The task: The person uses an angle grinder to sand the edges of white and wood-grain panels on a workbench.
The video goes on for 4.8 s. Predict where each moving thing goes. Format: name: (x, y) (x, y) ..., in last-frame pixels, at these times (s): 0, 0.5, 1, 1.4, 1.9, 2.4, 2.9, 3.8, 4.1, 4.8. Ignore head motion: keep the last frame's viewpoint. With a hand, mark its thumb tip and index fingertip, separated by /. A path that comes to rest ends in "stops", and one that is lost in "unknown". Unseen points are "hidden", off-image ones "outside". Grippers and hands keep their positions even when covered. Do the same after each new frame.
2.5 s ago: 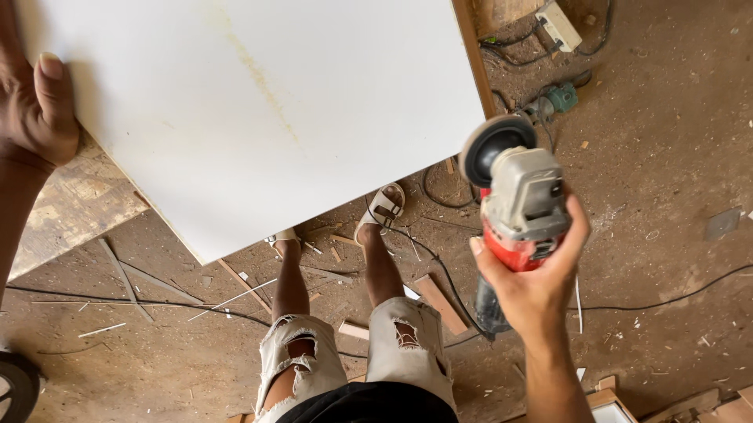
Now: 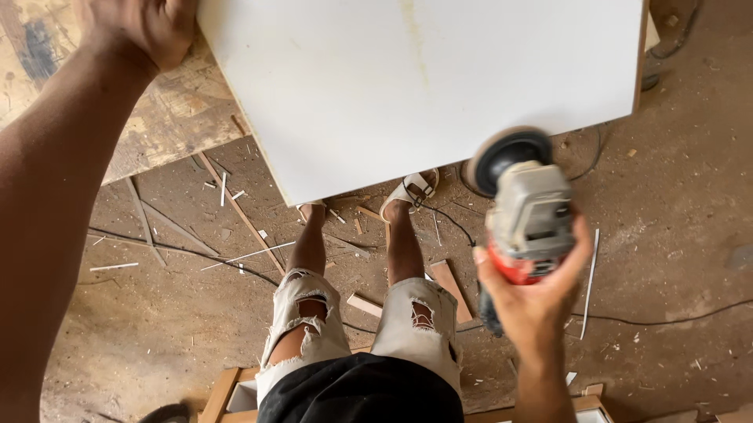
red and grey angle grinder: (526, 233) (287, 280) (398, 311) (594, 362) (586, 318) (598, 324) (548, 268) (589, 183) (580, 181) (569, 175)
square plywood panel with one white face: hidden hidden hidden outside (325, 28) (345, 35) outside outside stops
right hand: (476, 255)/(566, 212) (291, 302)/(313, 262) (357, 326)/(438, 304) (548, 350)/(644, 377) (557, 298)/(651, 325) (580, 310)/(664, 329) (555, 264)/(565, 243) (599, 163)/(597, 153) (589, 158)/(589, 153) (568, 158)/(577, 150)

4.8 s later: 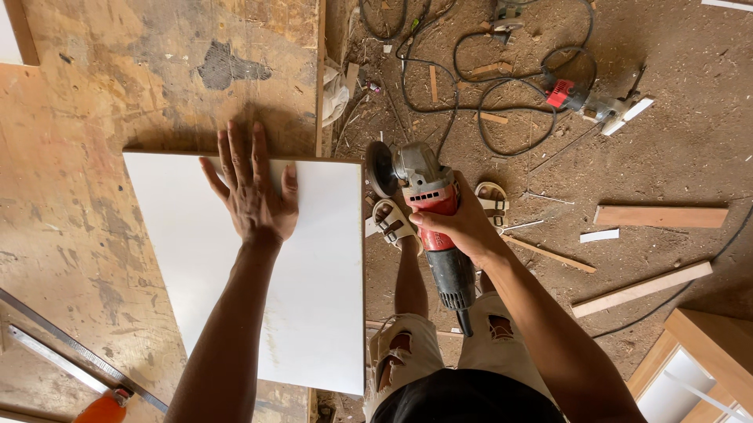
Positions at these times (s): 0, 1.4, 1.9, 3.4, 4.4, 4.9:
red and grey angle grinder: (432, 214) (433, 214) (433, 212) (445, 213) (723, 279) (717, 324)
square plywood panel with one white face: (256, 266) (261, 263) (261, 262) (262, 264) (24, 417) (210, 259)
left hand: (293, 166)/(257, 124) (290, 168)/(255, 126) (289, 169)/(254, 126) (288, 169)/(251, 128) outside (207, 337)/(204, 334)
right hand: (406, 225)/(425, 188) (408, 225)/(422, 184) (411, 224)/(423, 183) (422, 226)/(434, 187) (749, 255)/(741, 219) (740, 304)/(718, 260)

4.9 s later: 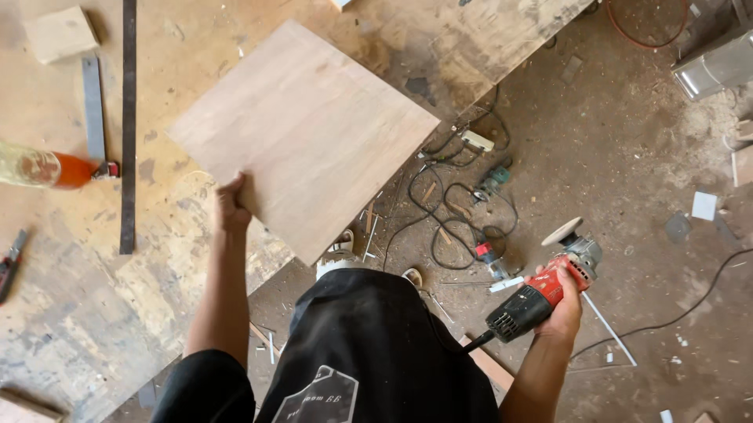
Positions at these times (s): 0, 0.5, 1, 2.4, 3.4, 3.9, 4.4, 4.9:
red and grey angle grinder: (545, 288) (535, 273) (423, 275) (412, 241) (434, 205) (362, 275) (376, 268) (480, 189)
square plywood panel with one white face: (302, 135) (304, 158) (334, 190) (332, 193) (340, 186) (338, 189) (336, 195) (317, 188)
left hand: (242, 173)/(238, 171) (247, 197)/(193, 199) (294, 229)/(241, 216) (294, 232)/(238, 214) (292, 228)/(241, 215) (293, 224)/(258, 212) (295, 224)/(243, 211) (289, 239)/(234, 221)
right hand: (559, 267)/(554, 265) (544, 262)/(530, 244) (409, 296)/(432, 253) (403, 257)/(419, 218) (422, 217)/(440, 181) (354, 290)/(366, 250) (373, 284)/(385, 247) (462, 197)/(492, 168)

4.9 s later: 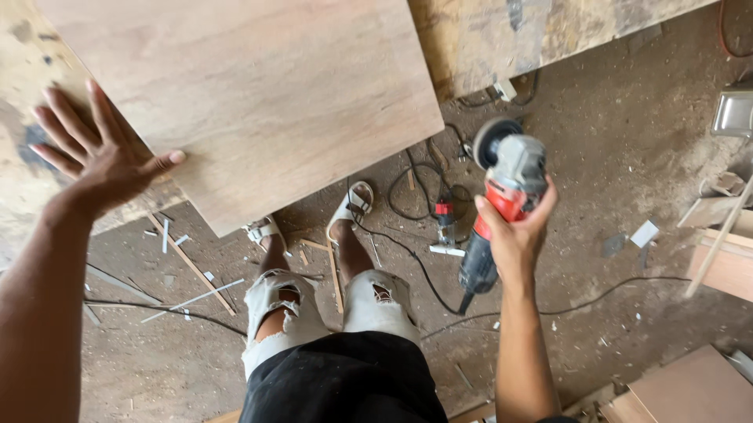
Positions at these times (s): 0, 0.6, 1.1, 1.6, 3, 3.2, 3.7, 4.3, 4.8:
red and grey angle grinder: (506, 200) (497, 284) (506, 281) (571, 289) (538, 289) (487, 283) (289, 286) (286, 253) (403, 220)
square plywood panel with one white face: (259, 82) (263, 23) (234, 66) (184, 87) (273, 19) (274, 15) (319, 91) (307, 87) (301, 87)
left hand: (188, 153)/(84, 79) outside (82, 16)/outside (204, 197)/(202, 215) (252, 159)/(278, 152) (257, 182)/(270, 195) (185, 120)/(140, 57) (199, 120)/(129, 51) (190, 124)/(120, 52)
right hand: (477, 201)/(537, 174) (480, 274)/(531, 272) (483, 279)/(536, 287) (563, 287)/(627, 278) (524, 287)/(556, 261) (458, 283)/(513, 254) (268, 306)/(312, 258) (269, 273)/(307, 226) (379, 227)/(429, 186)

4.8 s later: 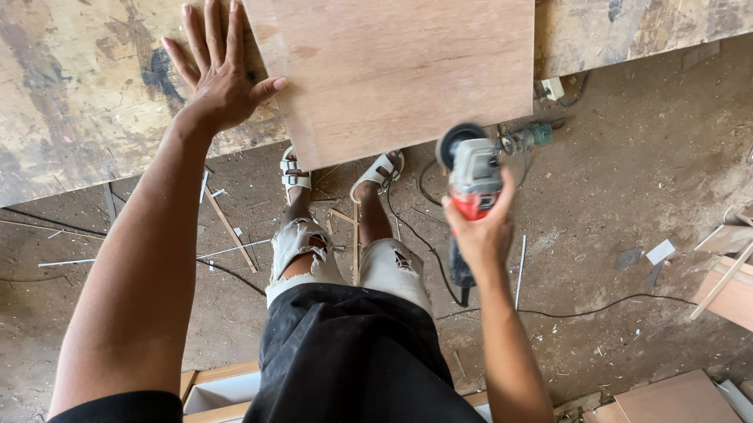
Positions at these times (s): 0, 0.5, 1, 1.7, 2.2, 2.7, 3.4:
red and grey angle grinder: (472, 197) (436, 201) (384, 193) (533, 177) (446, 215) (494, 280) (538, 271)
square plywood panel with one white face: (394, 59) (398, 56) (384, 63) (369, 53) outside (319, 13) (247, 30)
left hand: (291, 80)/(238, 4) (289, 79)/(237, 11) (290, 81)/outside (275, 86)/(211, 6) (238, 6)/outside unknown
right hand: (447, 201)/(502, 169) (409, 212)/(461, 176) (370, 216)/(414, 174) (505, 185)/(565, 155) (423, 233)/(473, 194) (479, 264)/(545, 267) (505, 259)/(581, 254)

